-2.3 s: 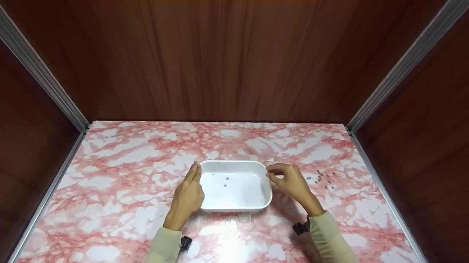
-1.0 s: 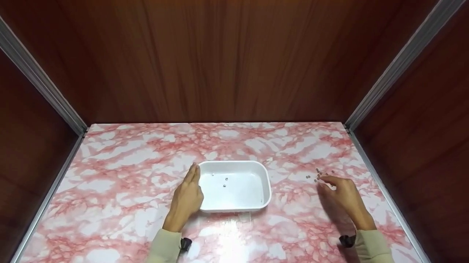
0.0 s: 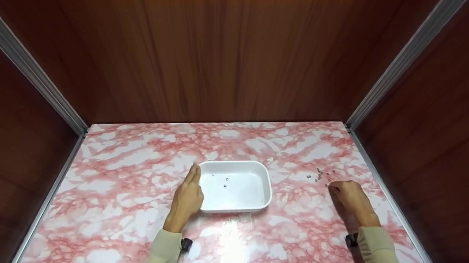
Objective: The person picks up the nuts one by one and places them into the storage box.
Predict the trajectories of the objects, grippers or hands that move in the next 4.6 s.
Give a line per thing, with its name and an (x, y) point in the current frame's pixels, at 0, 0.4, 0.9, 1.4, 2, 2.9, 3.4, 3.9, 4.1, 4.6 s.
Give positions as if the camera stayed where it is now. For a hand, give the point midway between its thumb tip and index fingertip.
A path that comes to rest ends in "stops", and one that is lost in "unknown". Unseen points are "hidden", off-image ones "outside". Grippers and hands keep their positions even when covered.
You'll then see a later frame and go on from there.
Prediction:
small metal nut: hidden hidden hidden hidden (309, 179) (282, 171) (270, 170) (259, 168) (255, 167) (241, 166)
right hand: (335, 187) (336, 187) (336, 187) (331, 184) (313, 177) (289, 167) (277, 166) (265, 164) (260, 163) (246, 163)

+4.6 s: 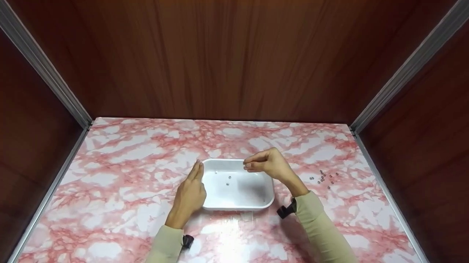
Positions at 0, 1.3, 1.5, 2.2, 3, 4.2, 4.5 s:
small metal nut: (245, 165) (221, 181) stops
right hand: (249, 162) (234, 165) (233, 165) (247, 166) (292, 175) (330, 188) (331, 187)

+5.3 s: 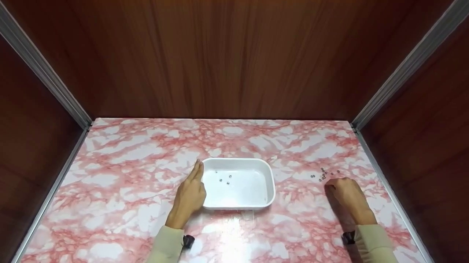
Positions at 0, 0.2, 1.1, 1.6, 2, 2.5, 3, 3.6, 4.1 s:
small metal nut: hidden hidden hidden hidden (320, 176) (309, 174) (295, 170) (278, 168) (261, 166)
right hand: (332, 184) (333, 185) (333, 184) (333, 181) (324, 175) (313, 171) (299, 167) (282, 164) (265, 163)

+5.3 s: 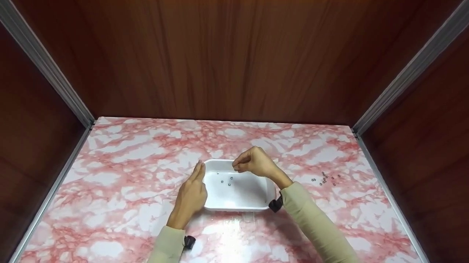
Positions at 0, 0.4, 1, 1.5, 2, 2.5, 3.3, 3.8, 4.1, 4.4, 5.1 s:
small metal nut: (234, 167) (232, 168) (223, 176) stops
right hand: (238, 165) (236, 166) (236, 165) (242, 165) (261, 161) (287, 169) (321, 176) (331, 179) (334, 182) stops

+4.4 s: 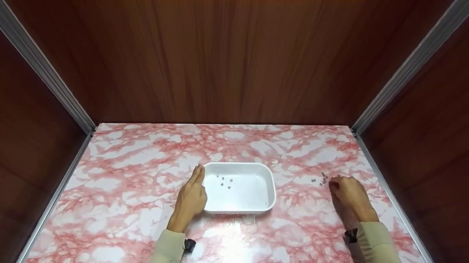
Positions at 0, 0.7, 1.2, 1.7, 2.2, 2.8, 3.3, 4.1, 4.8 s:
small metal nut: hidden hidden hidden hidden (326, 179) (313, 176) (296, 172) (277, 170) (259, 168)
right hand: (335, 183) (336, 183) (337, 185) (338, 182) (330, 177) (317, 173) (300, 170) (280, 168) (263, 164)

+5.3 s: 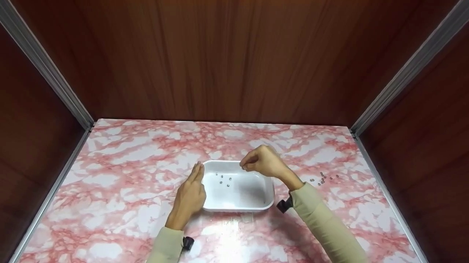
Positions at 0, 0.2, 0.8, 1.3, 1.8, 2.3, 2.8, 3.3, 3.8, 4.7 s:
small metal nut: (243, 167) (238, 170) (229, 169) (229, 178) stops
right hand: (246, 165) (241, 166) (233, 168) (230, 168) (229, 173) (253, 168) (274, 168) (300, 173) (312, 180) (314, 179)

